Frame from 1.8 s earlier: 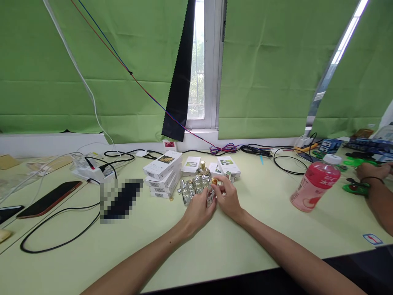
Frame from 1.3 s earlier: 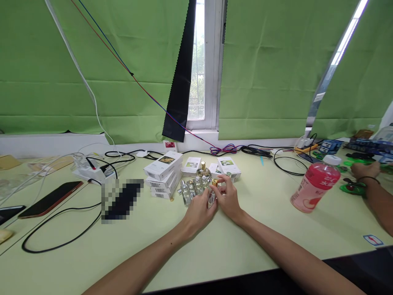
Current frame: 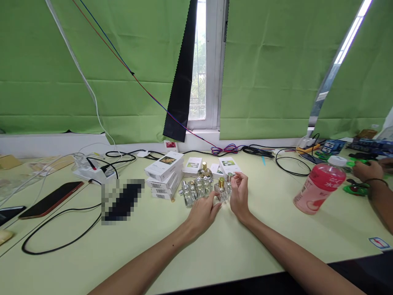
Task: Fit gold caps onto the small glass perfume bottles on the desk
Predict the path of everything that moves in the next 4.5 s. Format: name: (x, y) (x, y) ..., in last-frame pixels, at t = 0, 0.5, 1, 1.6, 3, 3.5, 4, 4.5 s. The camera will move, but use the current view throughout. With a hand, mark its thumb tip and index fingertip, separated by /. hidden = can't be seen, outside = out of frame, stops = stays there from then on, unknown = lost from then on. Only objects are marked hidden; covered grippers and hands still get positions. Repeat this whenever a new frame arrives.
small glass perfume bottle with gold cap: (220, 193) (222, 192) (223, 187) (222, 181) stops
left hand: (219, 203)/(220, 198) (218, 206)/(219, 189) (216, 202)/(219, 199) (204, 187)/(207, 179) (172, 202)/(172, 207) (183, 197)/(183, 200) (190, 178)/(192, 179) (192, 180)/(195, 182)
right hand: (234, 179)/(235, 174) (226, 182)/(234, 174) (220, 187)/(233, 171) (221, 184)/(232, 171) (213, 200)/(206, 186) (214, 197)/(208, 187) (213, 198)/(206, 190) (212, 200)/(205, 192)

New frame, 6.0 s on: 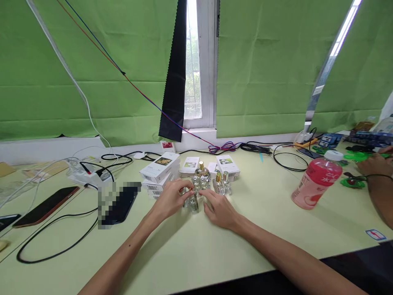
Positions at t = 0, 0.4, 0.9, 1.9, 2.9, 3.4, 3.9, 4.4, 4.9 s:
small rounded glass perfume bottle: (193, 202) (200, 205) (212, 204) (214, 197) stops
left hand: (195, 190)/(195, 192) (200, 194)/(200, 196) (212, 193)/(213, 195) (220, 197)/(215, 186) (223, 199)/(221, 191) (223, 198)/(220, 193) (224, 199)/(219, 189) (224, 199)/(221, 192) (223, 200)/(221, 193)
right hand: (207, 204)/(198, 194) (222, 188)/(220, 188) (221, 185)/(221, 184) (216, 183)/(215, 185) (218, 188)/(221, 194) (215, 188)/(220, 192) (221, 189)/(216, 189) (219, 188)/(222, 193) (219, 187)/(222, 194)

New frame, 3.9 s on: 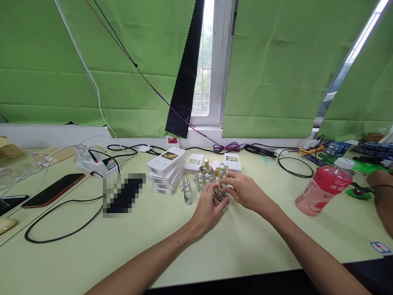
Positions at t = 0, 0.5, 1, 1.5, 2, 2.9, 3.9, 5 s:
right hand: (225, 188)/(220, 187) (223, 186)/(225, 192) (223, 186)/(225, 193) (225, 187)/(221, 189) (227, 187)/(223, 195) (229, 195)/(225, 201) (225, 186)/(222, 188) (227, 186)/(230, 195)

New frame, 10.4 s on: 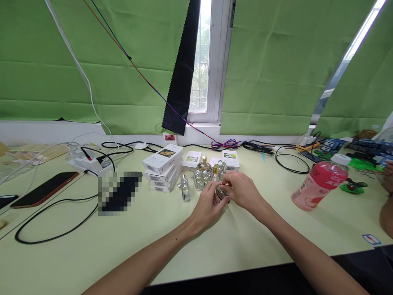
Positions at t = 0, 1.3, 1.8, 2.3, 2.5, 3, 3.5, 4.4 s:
right hand: (225, 185)/(228, 190) (224, 182)/(225, 189) (222, 182)/(230, 187) (221, 182)/(230, 187) (220, 178)/(229, 187) (221, 182)/(224, 187) stops

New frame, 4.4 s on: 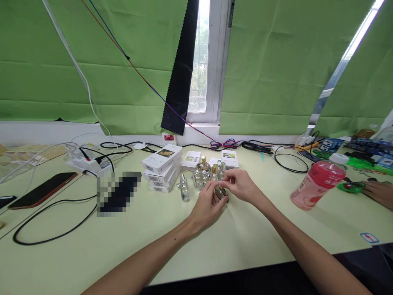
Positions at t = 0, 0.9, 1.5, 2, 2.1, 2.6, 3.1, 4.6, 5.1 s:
left hand: (226, 196)/(226, 187) (226, 196)/(226, 186) (226, 196)/(226, 186) (226, 196)/(226, 185) (226, 197)/(225, 185) (224, 196)/(222, 186) (221, 193)/(217, 183) (206, 178)/(200, 177) (200, 179)/(198, 175)
right hand: (220, 182)/(227, 188) (220, 183)/(225, 187) (223, 182)/(229, 188) (222, 182)/(228, 188) (221, 180)/(228, 187) (228, 187)/(233, 194) (223, 206)/(228, 202) (221, 183)/(209, 178) (222, 184)/(210, 178)

